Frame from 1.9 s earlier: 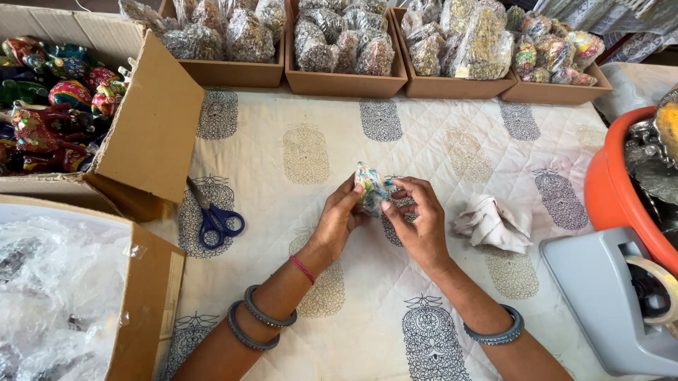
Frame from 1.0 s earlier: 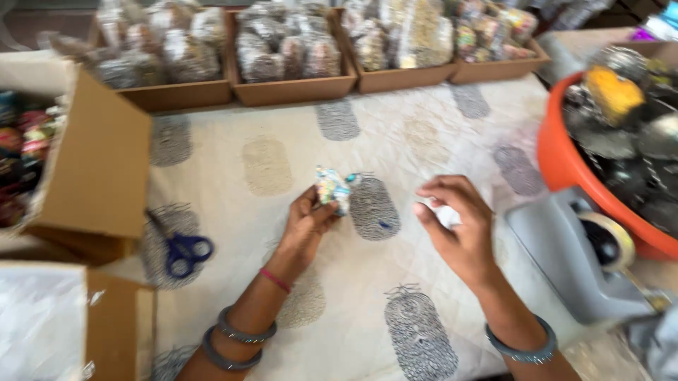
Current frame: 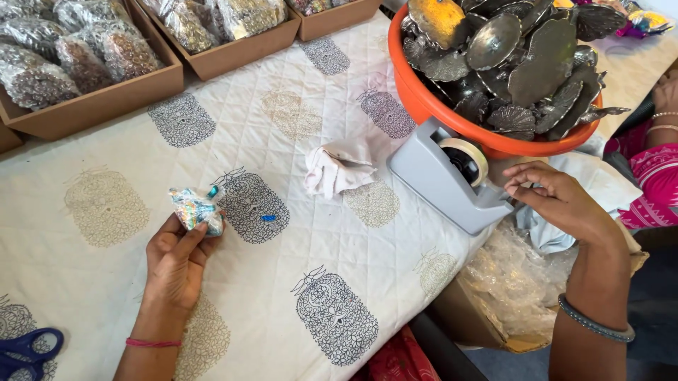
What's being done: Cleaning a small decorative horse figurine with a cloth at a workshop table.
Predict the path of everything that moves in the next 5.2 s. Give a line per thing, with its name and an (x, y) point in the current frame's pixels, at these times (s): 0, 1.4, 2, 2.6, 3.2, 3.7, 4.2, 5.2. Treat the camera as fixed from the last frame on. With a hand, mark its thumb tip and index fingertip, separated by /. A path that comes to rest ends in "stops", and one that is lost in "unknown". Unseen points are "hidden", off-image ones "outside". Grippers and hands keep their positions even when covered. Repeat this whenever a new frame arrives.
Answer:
small colorful figurine in plastic wrap: (197, 210) (195, 209) (199, 199) stops
left hand: (203, 225)/(202, 206) (201, 221)/(198, 200) (209, 211)/(210, 190) (211, 209)/(207, 188) (215, 210)/(211, 187) (212, 209)/(211, 188) (212, 210)/(208, 184) (203, 205)/(212, 188)
right hand: (514, 192)/(505, 184) (452, 196)/(449, 186) (214, 210)/(214, 205) (227, 206)/(217, 199) (229, 211)/(224, 182) (220, 215)/(216, 184) (221, 206)/(224, 183) (225, 192)/(225, 164)

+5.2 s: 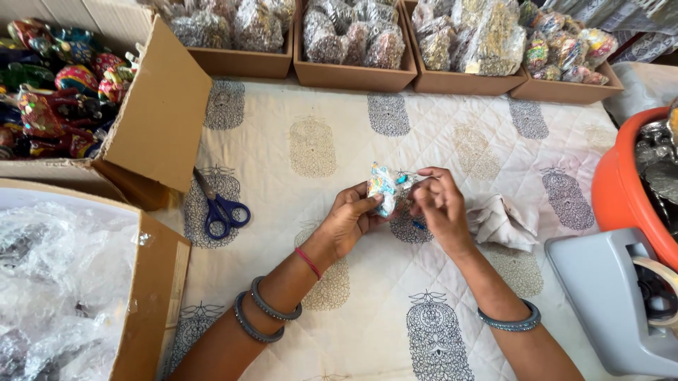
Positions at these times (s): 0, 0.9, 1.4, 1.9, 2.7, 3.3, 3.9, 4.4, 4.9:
small colorful figurine in plastic wrap: (385, 188) (391, 195) (409, 193) (394, 198) (392, 185) (396, 183) (402, 176) (535, 62) (611, 41)
left hand: (382, 196)/(391, 187) (380, 195)/(397, 193) (382, 191)/(392, 188) (383, 201)/(383, 194) (377, 191)/(373, 190) (379, 193)/(374, 192) (375, 192)/(377, 191) (374, 197)/(379, 199) (353, 224)/(358, 222)
right hand: (410, 196)/(416, 175) (419, 194)/(417, 167) (414, 202)/(421, 168) (400, 213)/(417, 163) (401, 201)/(408, 184) (403, 200)/(410, 181) (415, 187)/(423, 171) (547, 77)/(543, 71) (619, 51)/(624, 44)

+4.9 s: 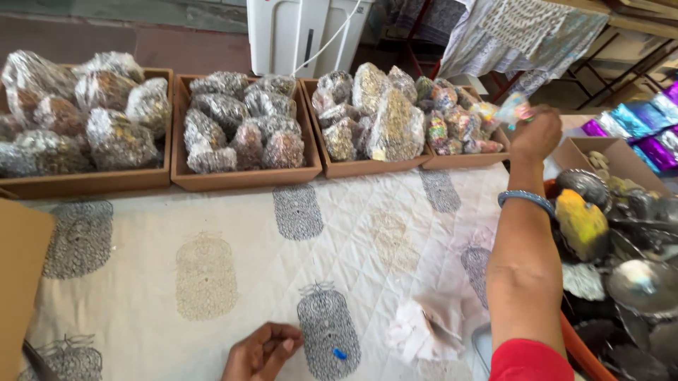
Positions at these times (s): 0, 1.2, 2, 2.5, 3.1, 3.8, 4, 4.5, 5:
small colorful figurine in plastic wrap: (515, 110) (476, 106) hidden hidden hidden hidden hidden hidden hidden
crumpled white cloth: (426, 328) (426, 328) (417, 309) (330, 272) (336, 265) stops
left hand: (286, 342)/(292, 335) (302, 329)/(308, 326) (309, 324)/(310, 317) (297, 338)/(299, 324) (70, 225)/(55, 198) outside outside outside outside
right hand: (523, 119)/(525, 112) (487, 93)/(490, 88) (419, 337)/(416, 285) (344, 286)/(332, 253) (340, 282)/(339, 247) stops

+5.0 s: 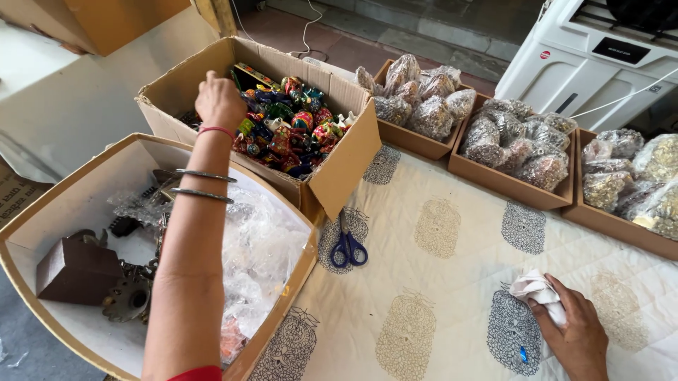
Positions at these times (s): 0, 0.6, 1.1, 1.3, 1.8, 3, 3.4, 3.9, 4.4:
crumpled white cloth: (537, 292) (542, 293) (545, 288) (562, 287) (559, 292) (556, 299) stops
dark painted horse figurine: hidden (351, 97) (519, 216) (500, 276) (492, 286) (504, 291) (492, 290) (496, 287) (497, 284)
left hand: (236, 96)/(230, 94) (333, 76)/(332, 87) (500, 189)/(494, 201) (482, 254)/(484, 268) (476, 279)/(464, 264) (468, 284)/(474, 277) (475, 298)/(466, 277) (476, 291)/(471, 272) (478, 288)/(473, 270)
right hand: (532, 306)/(547, 278) (538, 306)/(553, 279) (543, 302)/(559, 276) (556, 296)/(577, 279) (557, 299)/(576, 283) (514, 334)/(512, 320) (287, 270)/(280, 261) (266, 260)/(273, 255) (294, 268)/(289, 260)

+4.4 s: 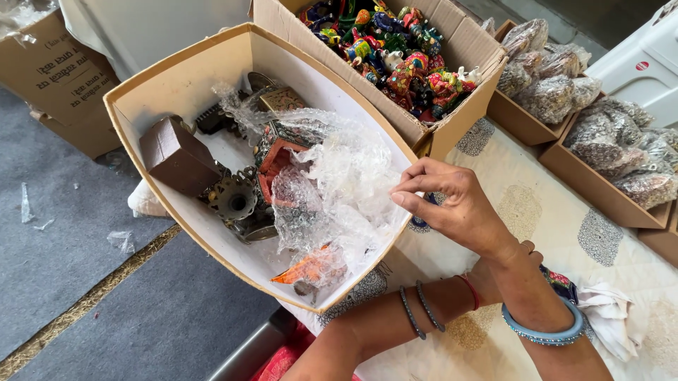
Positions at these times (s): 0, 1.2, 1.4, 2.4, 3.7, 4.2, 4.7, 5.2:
small blue scrap: hidden (415, 186) (416, 188) (418, 198) hidden hidden (401, 195) (401, 195)
left hand: (535, 282)/(536, 264) (532, 285)/(532, 266) (535, 283)/(534, 262) (532, 276)/(531, 262) (540, 275)/(539, 264) (539, 280)/(539, 264) (532, 274)/(536, 257) (523, 272)/(529, 263)
right hand: (400, 203)/(394, 194) (412, 207)/(423, 196) (417, 208)/(415, 194) (427, 204)/(427, 191) (412, 182)/(411, 174) (392, 172)/(397, 169) (434, 166)/(436, 164) (577, 254)/(577, 247)

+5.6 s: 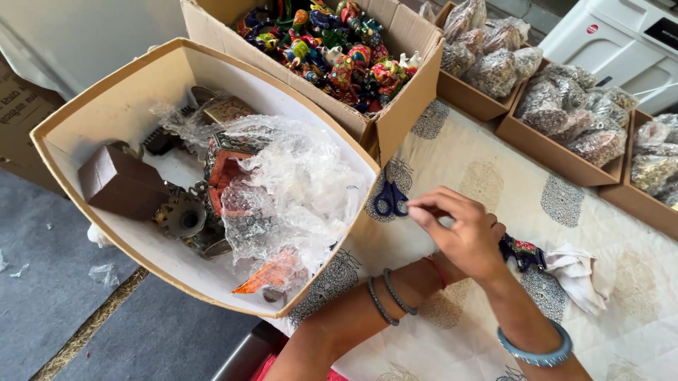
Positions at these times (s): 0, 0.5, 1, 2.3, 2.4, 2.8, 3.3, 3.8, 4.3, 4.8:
crumpled white cloth: (577, 275) (577, 275) (577, 275) (577, 275) (577, 276) (576, 279) (585, 272) (539, 258) (554, 268) (556, 268)
dark painted horse figurine: (523, 253) (524, 253) (533, 253) (518, 259) (517, 259) (527, 261) (528, 263) (509, 256) (522, 255) (530, 256)
left hand: (466, 225)/(478, 219) (499, 252)/(499, 236) (507, 253)/(505, 240) (501, 253)/(504, 237) (493, 254)/(498, 243) (501, 256)/(504, 242) (499, 257)/(506, 240) (497, 255)/(507, 242) (506, 254)/(516, 237) (513, 253)/(540, 237)
right hand: (416, 211)/(412, 204) (386, 195)/(384, 195) (367, 187)/(374, 182) (462, 213)/(468, 202) (516, 230)/(524, 211) (583, 295)/(611, 278) (581, 288)/(594, 262) (528, 280)/(529, 263) (554, 287)/(559, 259) (546, 282)/(558, 256)

